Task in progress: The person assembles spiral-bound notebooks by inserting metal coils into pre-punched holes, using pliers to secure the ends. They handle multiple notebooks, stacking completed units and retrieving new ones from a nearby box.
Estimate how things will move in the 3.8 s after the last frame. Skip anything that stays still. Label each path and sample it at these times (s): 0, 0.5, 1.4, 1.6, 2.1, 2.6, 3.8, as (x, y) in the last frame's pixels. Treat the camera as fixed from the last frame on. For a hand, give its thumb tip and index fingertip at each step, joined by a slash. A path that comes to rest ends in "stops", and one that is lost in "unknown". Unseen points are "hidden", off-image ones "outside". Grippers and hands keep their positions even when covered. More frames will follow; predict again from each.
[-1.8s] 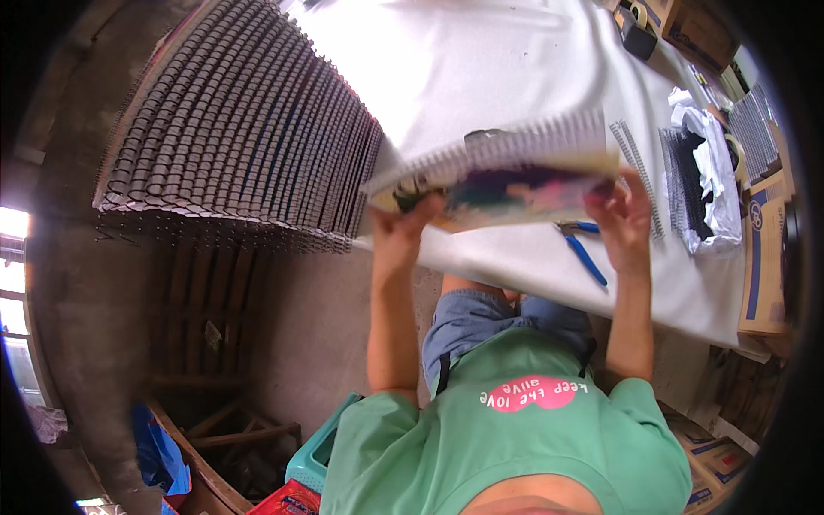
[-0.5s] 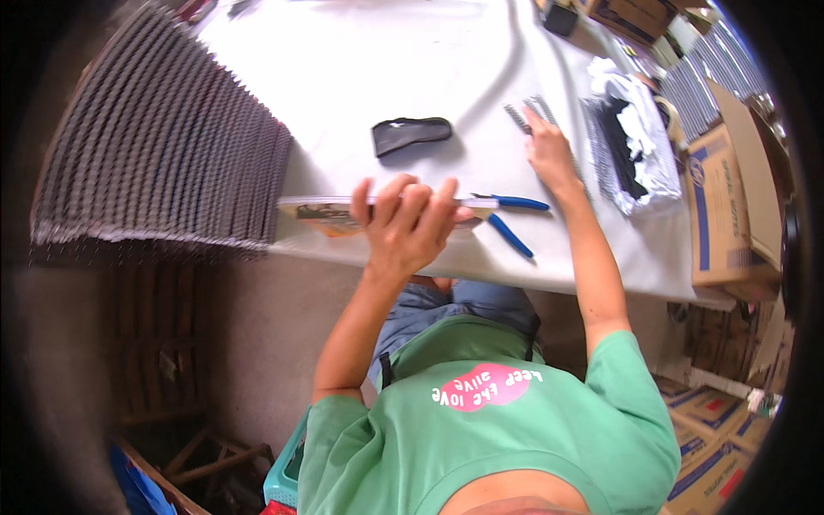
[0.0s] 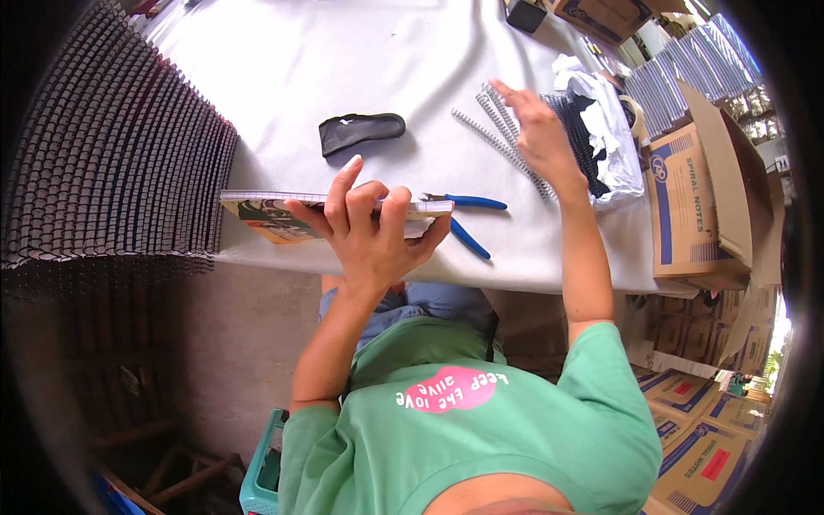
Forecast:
notebook with purple-haired girl cover: (335, 216) (335, 214) (334, 207) (332, 217) (331, 211) (331, 212) (352, 211)
metal spiral coil: (528, 136) (498, 184) (498, 195) (504, 206) (481, 187) (488, 219) (406, 183)
black rubber pad: (359, 130) (359, 130) (359, 130) (359, 130) (360, 130) (458, 194) (381, 147)
left hand: (441, 207)/(405, 198) (441, 202)/(406, 192) (440, 201)/(406, 193) (432, 207)/(402, 187) (427, 214)/(387, 185) (435, 223)/(378, 210) (370, 214)/(295, 203)
right hand: (525, 117)/(497, 79) (467, 190)/(458, 175) (477, 220)/(448, 163) (469, 215)/(462, 179) (396, 140)/(367, 119) (455, 208)/(431, 200) (395, 163)/(371, 149)

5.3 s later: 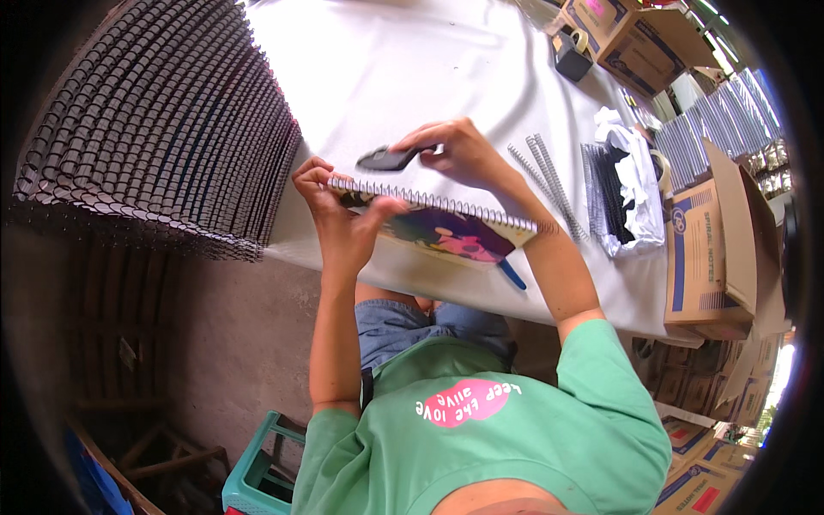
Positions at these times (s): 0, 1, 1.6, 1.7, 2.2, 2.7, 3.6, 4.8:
notebook with purple-haired girl cover: (435, 228) (440, 169) (451, 176) (449, 177) (465, 174) (505, 242) hidden (72, 87)
metal spiral coil: (444, 205) (450, 160) (463, 171) (461, 172) (474, 165) (504, 156) outside hidden
black rubber pad: (390, 158) (425, 136) stops
blue-handled pliers: (510, 270) (510, 270) (490, 266) (490, 263) (454, 286) (519, 239) (528, 247) (528, 247)
left hand: (398, 196)/(333, 176) (410, 197)/(400, 178) (423, 208)/(356, 178) (425, 208)/(359, 180) (416, 218)/(366, 195) (362, 233)/(248, 182) unknown
right hand: (427, 160)/(401, 146) (522, 178)/(516, 173) (475, 275)/(488, 225) (467, 275)/(478, 225) (460, 289)/(433, 259) (499, 242)/(520, 205) unknown

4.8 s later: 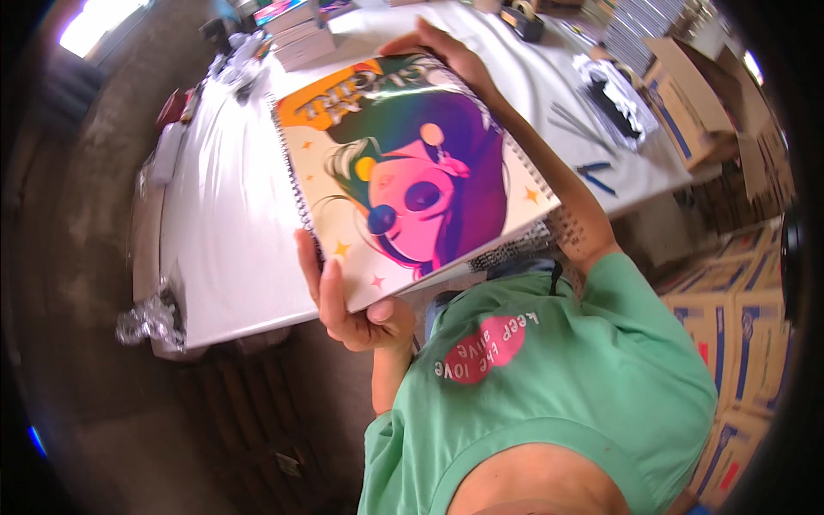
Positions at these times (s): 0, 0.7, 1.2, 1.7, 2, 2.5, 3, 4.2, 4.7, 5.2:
notebook with purple-haired girl cover: (406, 174) (418, 139) (418, 139) (418, 139) hidden hidden hidden hidden hidden hidden
left hand: (380, 318)/(321, 258) (308, 389)/(236, 350) (370, 364)/(272, 336) (667, 174)/(627, 97) (702, 131)/(679, 75) (707, 120)/(702, 104) (690, 69)/(685, 65) (705, 96)/(706, 119) (704, 98)/(706, 118) (714, 106)/(713, 121)
right hand: (419, 21)/(381, 51) (479, 123)/(467, 118) (518, 204)/(515, 190) (597, 178)/(601, 161) (643, 214)/(651, 207) (579, 337)/(579, 330) (747, 191)/(750, 185) (721, 168)/(726, 140) (720, 170)/(725, 146) (723, 159)/(731, 151)

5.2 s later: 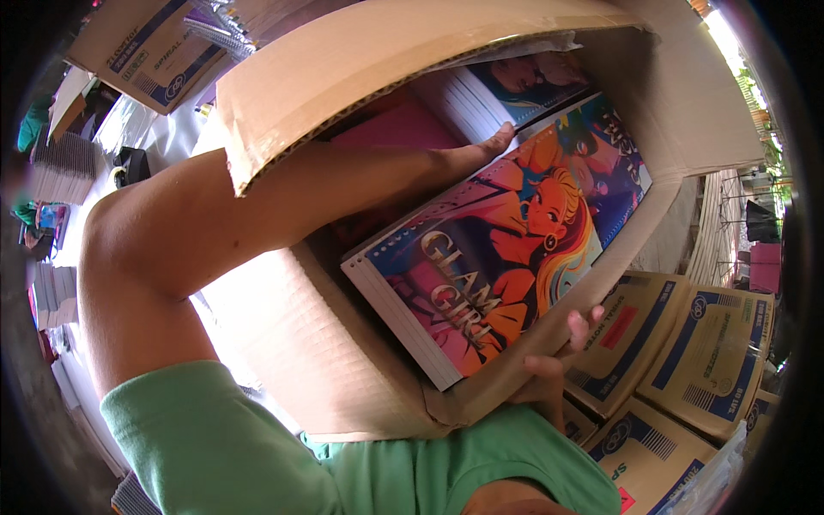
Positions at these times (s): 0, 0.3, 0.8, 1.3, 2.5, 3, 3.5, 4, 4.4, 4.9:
stack of unbound Glam Girl notebooks: (470, 264) (474, 264) (507, 262) (477, 245) (466, 250) (471, 253) (498, 230) (545, 343) outside (144, 455)
Glam Girl notebook with orange-haired girl cover: (479, 255) (482, 254) (534, 259) (519, 254) (482, 247) (493, 251) (554, 270) outside hidden (142, 511)
left hand: (522, 154)/(530, 170) (529, 165)/(534, 172) (484, 180)/(496, 178) (458, 154)/(469, 157) (502, 170)/(492, 178) (521, 171)/(505, 188) (572, 169)/(564, 169) unknown
right hand: (493, 360)/(518, 360) (493, 357)/(516, 358) (476, 393)/(503, 355) (565, 311)/(580, 300) (551, 212)/(517, 230) (576, 215)/(517, 224) (638, 225)/(561, 192) (747, 362)/(710, 222) unknown

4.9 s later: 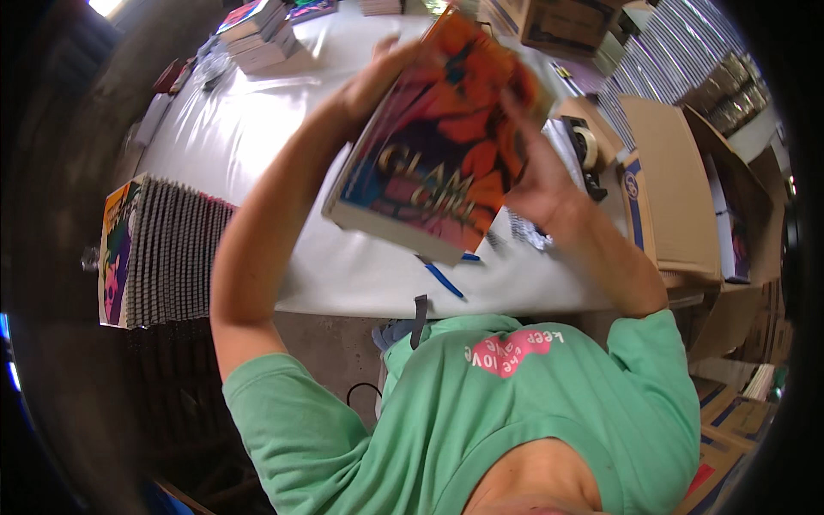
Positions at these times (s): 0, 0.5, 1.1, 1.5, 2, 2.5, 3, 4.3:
stack of unbound Glam Girl notebooks: (435, 148) (357, 276) (357, 190) stops
Glam Girl notebook with orange-haired girl cover: (440, 139) (358, 269) (382, 168) (379, 169) (381, 170) (382, 181) (380, 186) (363, 176)
left hand: (424, 50)/(442, 55) (320, 233)/(353, 222) (332, 145)/(325, 150) (333, 323)/(299, 327) (398, 382)/(381, 378) (391, 367)/(376, 360) (386, 352)/(373, 344) (364, 342)/(369, 337)
right hand: (510, 95)/(466, 97) (374, 244)/(367, 251) (392, 158)/(393, 154) (392, 152)/(400, 148) (393, 158)/(404, 151) (396, 169)/(406, 160) (393, 179)/(408, 169) (385, 195)/(405, 178)

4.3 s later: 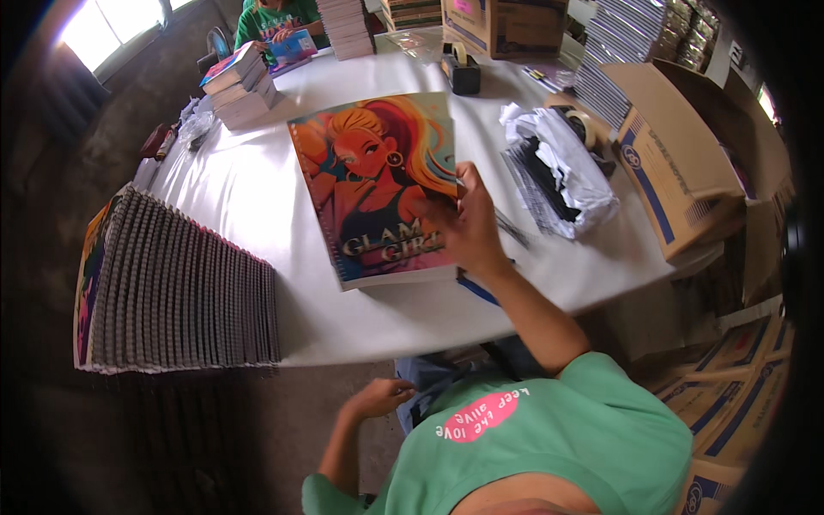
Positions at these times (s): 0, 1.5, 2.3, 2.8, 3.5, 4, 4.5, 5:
Glam Girl notebook with orange-haired girl cover: (382, 187) (411, 293) (427, 294) (409, 301) (419, 329) (393, 353) (402, 305) (402, 305)
metal spiral coil: (511, 228) (511, 228) (511, 228) (511, 228) (489, 184) (423, 273) (461, 228) (512, 277)
left hand: (403, 395)/(407, 389) (395, 311)/(352, 287) (402, 305)/(354, 280) (455, 297)/(445, 294) (456, 331)/(450, 333) (433, 353)/(428, 357) (447, 298)/(435, 294) (481, 291)/(437, 291)
right hand: (412, 203)/(430, 181) (447, 296)/(447, 280) (451, 307)/(457, 288) (489, 262)/(473, 240) (485, 180)/(467, 162) (384, 283)/(379, 277) (451, 220)/(435, 214) (501, 279)/(492, 264)

